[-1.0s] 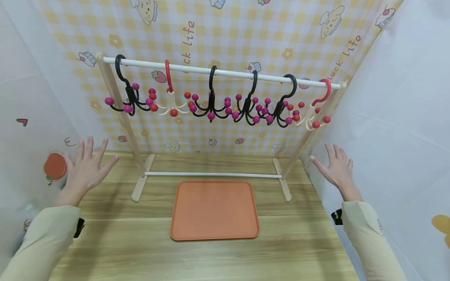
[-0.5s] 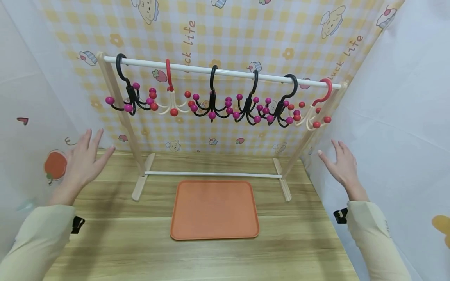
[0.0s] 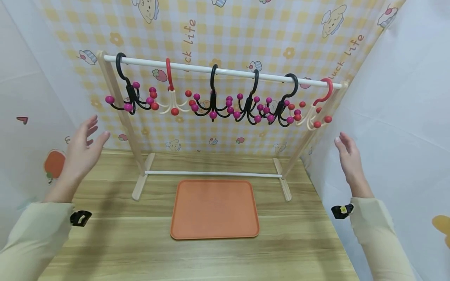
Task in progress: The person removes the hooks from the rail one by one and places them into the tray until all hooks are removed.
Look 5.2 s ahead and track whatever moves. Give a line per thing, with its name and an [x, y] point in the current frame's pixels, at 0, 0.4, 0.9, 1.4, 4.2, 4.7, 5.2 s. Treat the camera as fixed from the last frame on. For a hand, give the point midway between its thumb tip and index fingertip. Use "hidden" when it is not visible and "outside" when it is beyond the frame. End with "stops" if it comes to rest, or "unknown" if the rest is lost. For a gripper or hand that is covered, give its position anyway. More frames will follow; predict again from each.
black hook hanger with magenta balls: [131, 92] [131, 92] [131, 92] [131, 92] [143, 92] [142, 88] [133, 95]
left hand: [95, 122] [99, 109] [106, 84] [112, 71] [135, 63] [132, 58] [122, 65]
right hand: [340, 138] [346, 126] [348, 108] [340, 100] [331, 99] stops

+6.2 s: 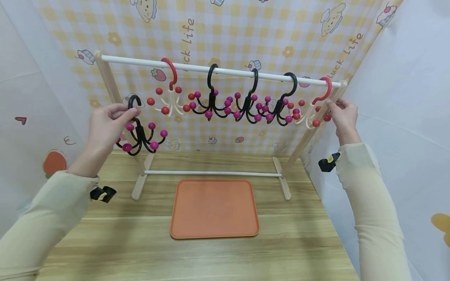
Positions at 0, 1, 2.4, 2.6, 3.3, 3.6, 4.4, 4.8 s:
black hook hanger with magenta balls: [140, 133] [172, 170] [190, 187] stops
left hand: [133, 109] [168, 154] [188, 178] [189, 179] [189, 179] [185, 173] [187, 151] [183, 131]

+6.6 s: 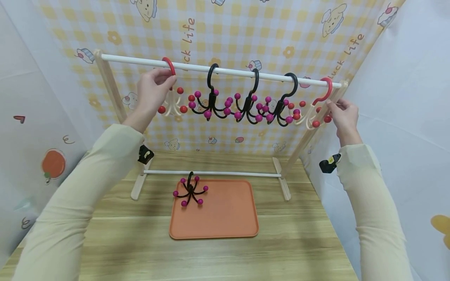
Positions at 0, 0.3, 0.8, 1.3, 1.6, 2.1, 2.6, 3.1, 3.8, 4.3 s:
red and cream hook hanger: [171, 94] [171, 94] [172, 94] [168, 87] [161, 87] [160, 106] [175, 131] [196, 148] [213, 169] [218, 179]
left hand: [171, 73] [172, 72] [172, 70] [166, 62] [158, 61] [158, 81] [174, 110] [193, 128] [214, 154] [219, 167]

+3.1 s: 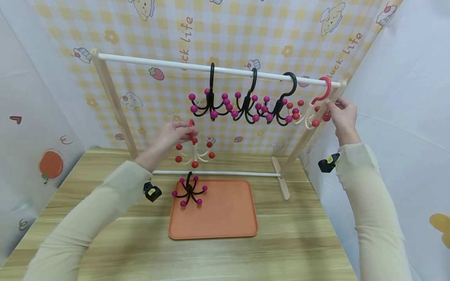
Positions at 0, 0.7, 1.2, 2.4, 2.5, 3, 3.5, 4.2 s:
red and cream hook hanger: [195, 148] [212, 169] [217, 179] [214, 190] stops
left hand: [192, 128] [213, 153] [218, 167] [215, 180] [215, 180] [214, 180] [205, 165] [187, 143]

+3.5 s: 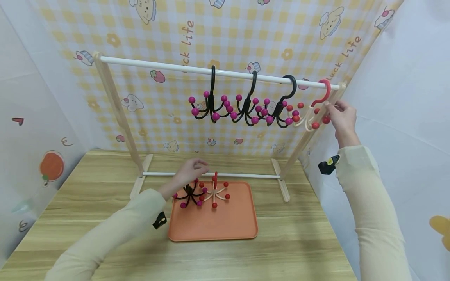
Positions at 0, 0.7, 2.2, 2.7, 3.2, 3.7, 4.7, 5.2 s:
left hand: [206, 167] [188, 145] [111, 82] [100, 81] [106, 84] stops
right hand: [328, 98] [328, 98] [328, 98] [327, 99] [329, 101] [329, 100] [291, 103] [237, 100]

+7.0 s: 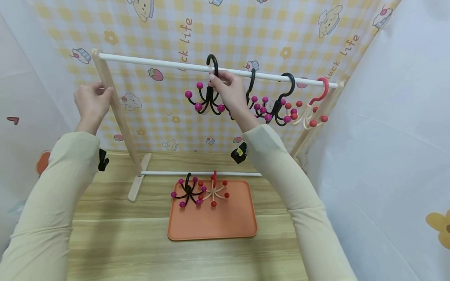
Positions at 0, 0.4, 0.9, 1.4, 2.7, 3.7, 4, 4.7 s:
black hook hanger with magenta balls: [210, 92] [208, 102] [211, 124] [220, 146] [237, 182] [239, 186] stops
right hand: [207, 73] [208, 81] [211, 103] [218, 127] [237, 170] [240, 177] [239, 179] [240, 181]

